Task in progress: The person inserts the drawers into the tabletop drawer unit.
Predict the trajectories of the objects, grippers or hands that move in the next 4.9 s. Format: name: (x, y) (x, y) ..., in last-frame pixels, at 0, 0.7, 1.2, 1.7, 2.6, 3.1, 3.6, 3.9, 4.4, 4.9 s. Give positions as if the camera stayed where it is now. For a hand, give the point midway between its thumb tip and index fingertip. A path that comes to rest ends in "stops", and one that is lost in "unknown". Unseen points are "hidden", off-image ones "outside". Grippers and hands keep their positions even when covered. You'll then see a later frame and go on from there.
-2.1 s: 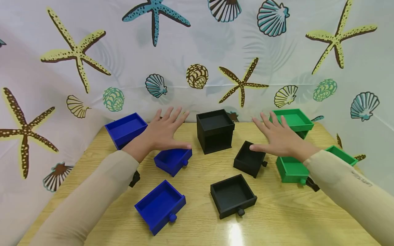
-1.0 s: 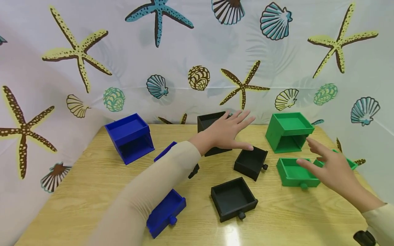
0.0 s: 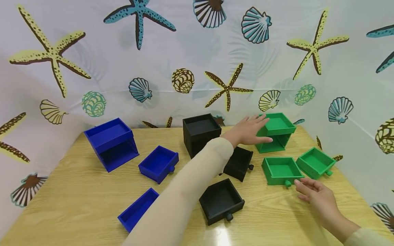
green drawer with knob: (282, 170) (282, 170) (282, 169) (282, 169) (283, 169) (283, 162) (284, 156) (284, 153) stops
right hand: (276, 174) (272, 176) (268, 175) (268, 175) (268, 175) (270, 167) (271, 159) (271, 157) stops

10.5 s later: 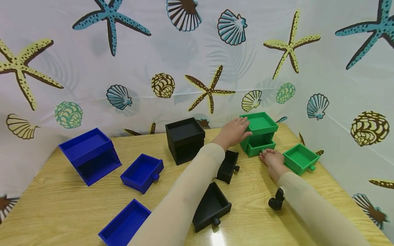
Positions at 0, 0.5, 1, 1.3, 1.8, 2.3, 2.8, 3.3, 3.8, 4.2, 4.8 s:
right hand: (246, 147) (244, 145) (244, 144) (243, 144) (246, 143) (248, 147) (256, 150) (282, 155) (296, 159) (293, 162) (289, 164)

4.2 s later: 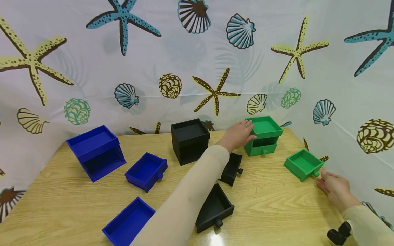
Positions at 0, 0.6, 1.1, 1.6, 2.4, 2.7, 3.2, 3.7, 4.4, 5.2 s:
green drawer with knob: (304, 164) (304, 164) (304, 164) (303, 164) (301, 160) (293, 157) (284, 154) (278, 151) (274, 150) (272, 150)
right hand: (297, 167) (293, 168) (292, 166) (291, 166) (288, 164) (282, 161) (273, 158) (266, 156) (262, 155) (258, 155)

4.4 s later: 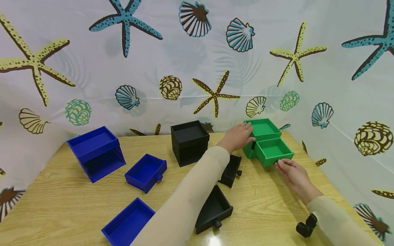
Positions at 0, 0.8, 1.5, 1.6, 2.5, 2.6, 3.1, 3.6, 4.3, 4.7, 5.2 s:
green drawer with knob: (273, 152) (271, 152) (269, 149) (269, 149) (266, 144) (266, 143) (264, 141) (263, 138) (262, 136) (261, 139) (261, 139)
right hand: (261, 156) (257, 156) (256, 155) (256, 154) (254, 149) (253, 149) (251, 146) (249, 142) (247, 141) (249, 143) (250, 148)

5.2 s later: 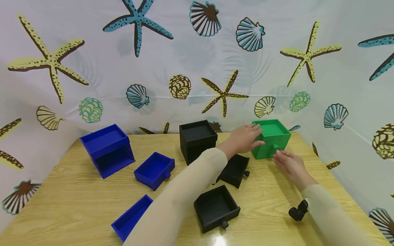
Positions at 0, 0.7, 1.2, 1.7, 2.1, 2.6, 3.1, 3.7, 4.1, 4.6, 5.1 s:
black drawer with knob: (235, 171) (235, 171) (235, 171) (235, 171) (235, 171) (232, 169) (232, 168) (233, 169) (232, 169) (228, 168) (222, 164)
left hand: (246, 135) (233, 138) (212, 137) (190, 136) (181, 135) stops
right hand: (259, 148) (246, 154) (237, 161) (236, 164) (234, 165) (232, 167) (231, 168) (231, 168) (230, 169) (228, 169) (219, 167)

